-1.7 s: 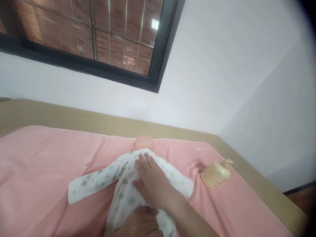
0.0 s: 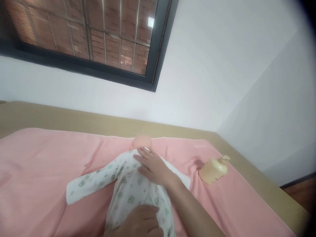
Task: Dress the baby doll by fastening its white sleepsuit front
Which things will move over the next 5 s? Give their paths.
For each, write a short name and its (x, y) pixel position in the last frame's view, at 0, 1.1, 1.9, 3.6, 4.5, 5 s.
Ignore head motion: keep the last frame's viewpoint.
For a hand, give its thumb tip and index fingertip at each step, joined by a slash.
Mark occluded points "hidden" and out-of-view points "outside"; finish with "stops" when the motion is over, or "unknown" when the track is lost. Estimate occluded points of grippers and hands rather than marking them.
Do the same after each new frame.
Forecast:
white sleepsuit with green print: (138, 191) (138, 187) (143, 181) (140, 187) stops
right hand: (138, 170)/(133, 159) (138, 166)/(135, 155) (149, 155)/(149, 162) (148, 160)/(149, 164) stops

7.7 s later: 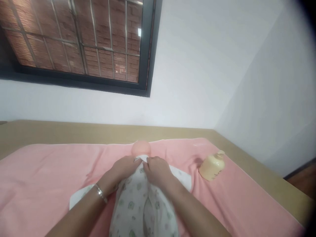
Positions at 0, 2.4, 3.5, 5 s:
left hand: (140, 161)/(137, 170) (138, 162)/(135, 169) (134, 168)/(134, 171) (137, 170)/(136, 171)

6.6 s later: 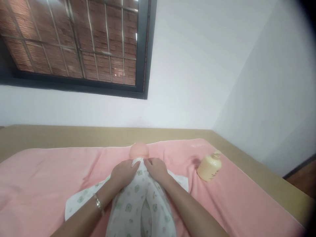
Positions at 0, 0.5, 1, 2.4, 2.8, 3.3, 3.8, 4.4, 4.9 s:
left hand: (139, 161)/(135, 169) (138, 161)/(135, 170) (134, 165)/(132, 174) (137, 163)/(135, 172) (138, 170)/(136, 174) (140, 168)/(136, 173) (139, 166)/(134, 172) (136, 169)/(136, 171) (139, 165)/(135, 173)
right hand: (146, 159)/(148, 170) (147, 159)/(148, 170) (143, 163)/(145, 170) (146, 170)/(147, 173) (148, 164)/(149, 170) (148, 161)/(148, 168) (147, 161)/(147, 169) (143, 163)/(146, 170) (143, 162)/(146, 170)

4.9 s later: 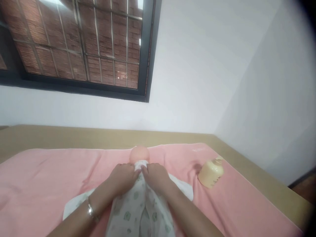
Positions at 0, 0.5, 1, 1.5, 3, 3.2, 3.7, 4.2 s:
left hand: (139, 168)/(135, 176) (137, 167)/(133, 176) (137, 168)/(134, 175) (138, 169)/(134, 176) (140, 165)/(136, 172) (140, 165)/(136, 172) (140, 165)/(136, 172) (136, 175)/(135, 177)

